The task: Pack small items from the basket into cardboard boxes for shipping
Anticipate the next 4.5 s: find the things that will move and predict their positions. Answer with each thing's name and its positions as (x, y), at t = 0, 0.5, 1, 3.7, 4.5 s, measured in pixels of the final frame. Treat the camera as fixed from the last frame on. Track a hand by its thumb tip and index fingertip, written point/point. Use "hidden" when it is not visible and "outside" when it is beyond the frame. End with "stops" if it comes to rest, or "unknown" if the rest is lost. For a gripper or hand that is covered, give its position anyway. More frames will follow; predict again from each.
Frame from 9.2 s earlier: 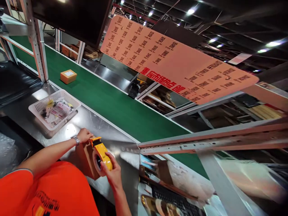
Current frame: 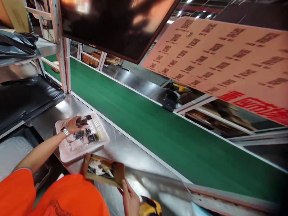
foldable brown cardboard box: (104, 171) (105, 165) (102, 164) (113, 178) (113, 178)
handful of dark bagged parts: (82, 122) (105, 169) (109, 168) hidden hidden
bunch of small black and yellow packets: (88, 137) (88, 137) (88, 137) (84, 132) (89, 138)
left hand: (83, 128)/(82, 119) (101, 179)/(106, 163) (98, 173)/(110, 161) (80, 148)/(86, 136) (83, 152)/(86, 147)
right hand: (123, 179)/(120, 177) (122, 178)/(116, 171) (125, 185)/(116, 175) (93, 143)/(94, 134) (99, 143)/(100, 140)

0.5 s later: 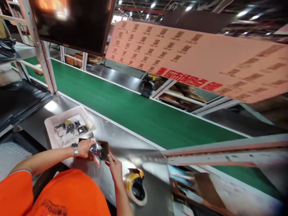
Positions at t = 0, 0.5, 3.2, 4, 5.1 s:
foldable brown cardboard box: (97, 150) (93, 148) (106, 160) stops
bunch of small black and yellow packets: (74, 128) (74, 128) (74, 124) (78, 128) (111, 153)
left hand: (92, 159)/(95, 146) (91, 157)/(100, 146) (73, 141)/(77, 130) (76, 144)/(78, 139) (105, 160)/(111, 150)
right hand: (108, 153)/(105, 152) (110, 156)/(105, 154) (85, 135)/(84, 127) (90, 133)/(90, 130) (111, 164)/(110, 156)

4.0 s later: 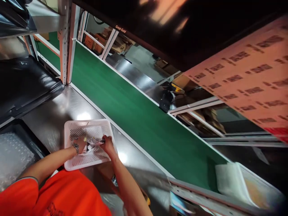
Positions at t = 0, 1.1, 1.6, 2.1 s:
bunch of small black and yellow packets: (92, 144) (144, 213) stops
left hand: (83, 154)/(85, 147) (118, 190)/(125, 178) (117, 188)/(119, 168) (116, 190)/(119, 171)
right hand: (100, 144)/(101, 140) (124, 196)/(123, 184) (126, 193)/(129, 179) (122, 187)/(120, 180)

